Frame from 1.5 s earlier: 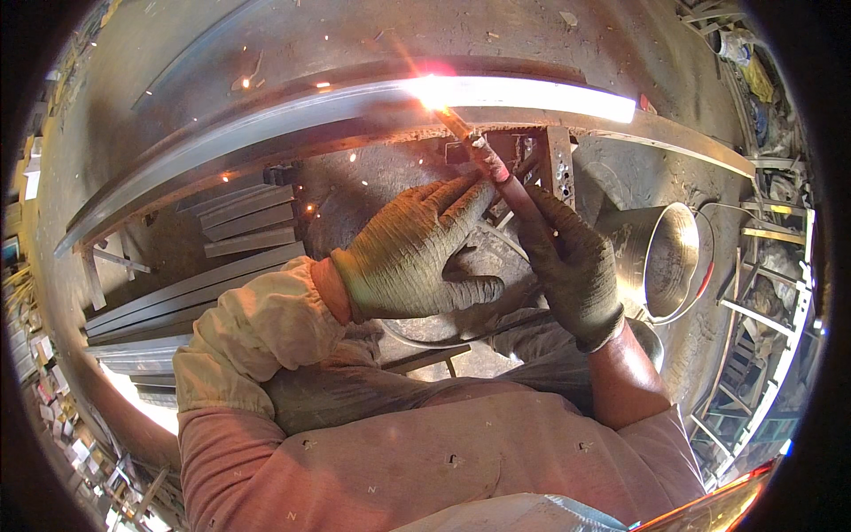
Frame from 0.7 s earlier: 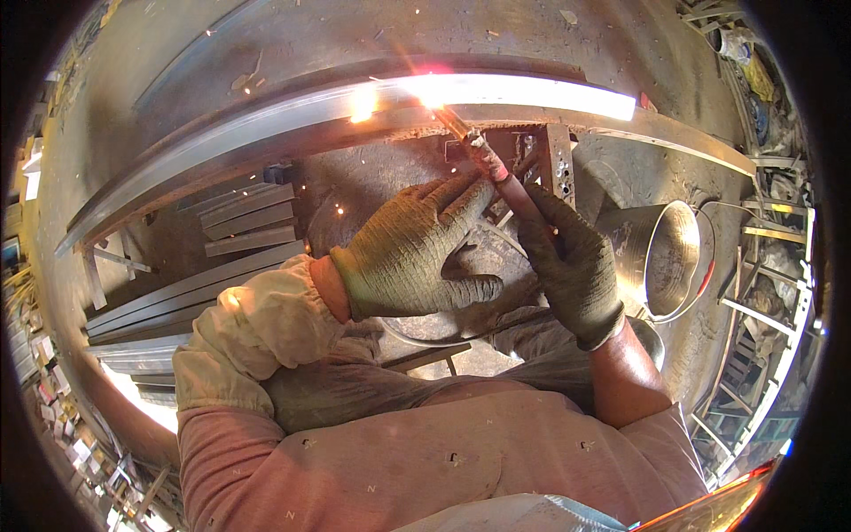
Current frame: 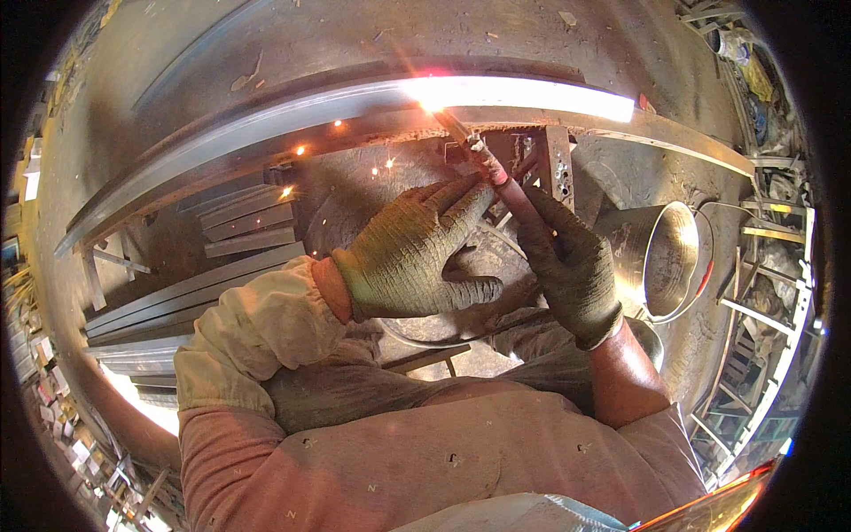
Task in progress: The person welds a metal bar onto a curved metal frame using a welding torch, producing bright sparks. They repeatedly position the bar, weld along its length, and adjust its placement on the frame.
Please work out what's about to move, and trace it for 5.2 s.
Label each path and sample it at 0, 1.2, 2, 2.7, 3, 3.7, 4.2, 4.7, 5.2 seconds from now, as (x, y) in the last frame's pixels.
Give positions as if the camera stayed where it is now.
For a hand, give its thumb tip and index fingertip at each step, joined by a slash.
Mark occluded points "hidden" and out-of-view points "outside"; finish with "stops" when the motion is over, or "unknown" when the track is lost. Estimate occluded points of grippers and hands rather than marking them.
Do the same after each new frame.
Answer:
welding torch with pink handle: (503, 181) (582, 163) (565, 166) (541, 174) (536, 173) (518, 167) (517, 166) (514, 169) (513, 173)
left hand: (485, 286)/(494, 173) (313, 132)/(286, 86) (311, 116)/(289, 87) (309, 128)/(295, 86) (310, 128)/(294, 84) (496, 261)/(500, 154) (488, 259)/(498, 151) (485, 265)/(495, 157) (482, 265)/(495, 158)
right hand: (522, 226)/(525, 194) (589, 205)/(589, 172) (577, 203)/(570, 178) (554, 215)/(553, 180) (546, 212)/(545, 180) (532, 209)/(534, 174) (529, 204)/(529, 174) (528, 210)/(530, 177) (527, 214)/(530, 181)

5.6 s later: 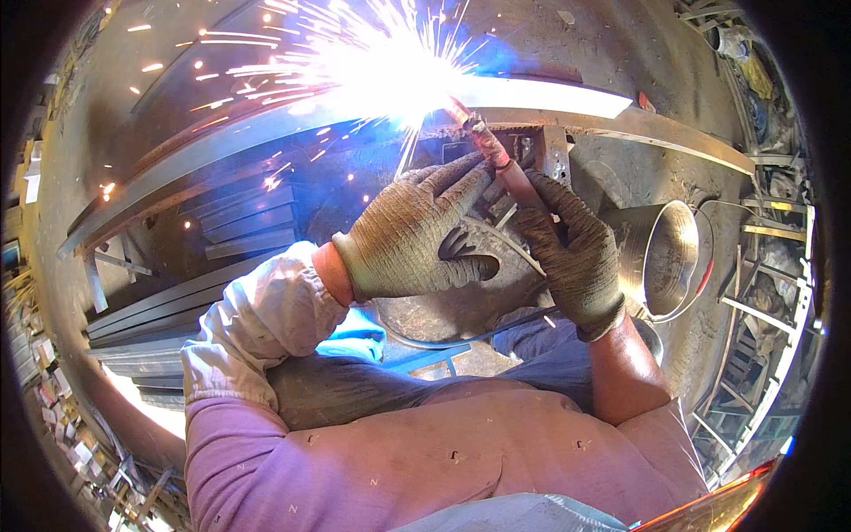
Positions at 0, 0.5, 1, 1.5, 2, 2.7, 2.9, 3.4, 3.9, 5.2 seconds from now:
welding torch with pink handle: (511, 173) (509, 176) (509, 178) (509, 178) (507, 182) (507, 185) (507, 183) (506, 186) (506, 188) (551, 172)
left hand: (477, 267)/(488, 159) (476, 274)/(489, 163) (475, 268)/(492, 164) (477, 275)/(490, 169) (484, 278)/(495, 174) (483, 282)/(497, 179) (481, 281)/(496, 177) (478, 282)/(500, 177) (479, 283)/(496, 178) (307, 133)/(279, 94)
right hand: (522, 215)/(526, 182) (520, 220)/(526, 186) (521, 222)/(527, 188) (521, 221)/(527, 188) (518, 226)/(525, 191) (522, 225)/(520, 197) (522, 222)/(521, 196) (524, 226)/(526, 196) (522, 230)/(528, 198) (559, 212)/(560, 180)

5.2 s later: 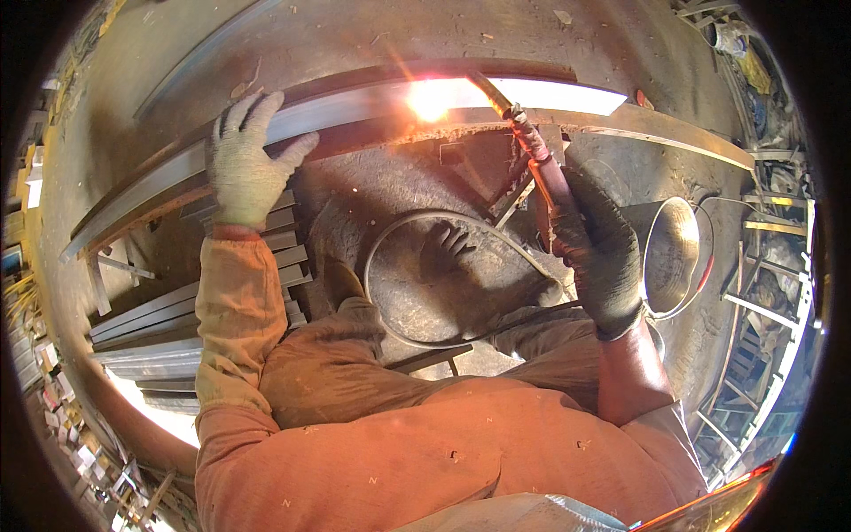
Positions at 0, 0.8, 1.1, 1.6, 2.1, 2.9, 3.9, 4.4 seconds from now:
welding torch with pink handle: (547, 169) (551, 169) (541, 173) (527, 175) (523, 173) (545, 169) (538, 164) (530, 170)
left hand: (307, 135)/(278, 98) (302, 127)/(287, 94) (297, 134)/(287, 92) (413, 202)/(419, 125) (415, 218)/(418, 161) (328, 125)/(319, 83) (312, 132)/(301, 87) (318, 132)/(305, 91)
right hand: (555, 209)/(556, 178) (560, 209)/(561, 178) (552, 212)/(551, 181) (538, 211)/(538, 182) (536, 213)/(538, 181) (553, 208)/(554, 179) (547, 199)/(549, 172) (542, 206)/(541, 175)

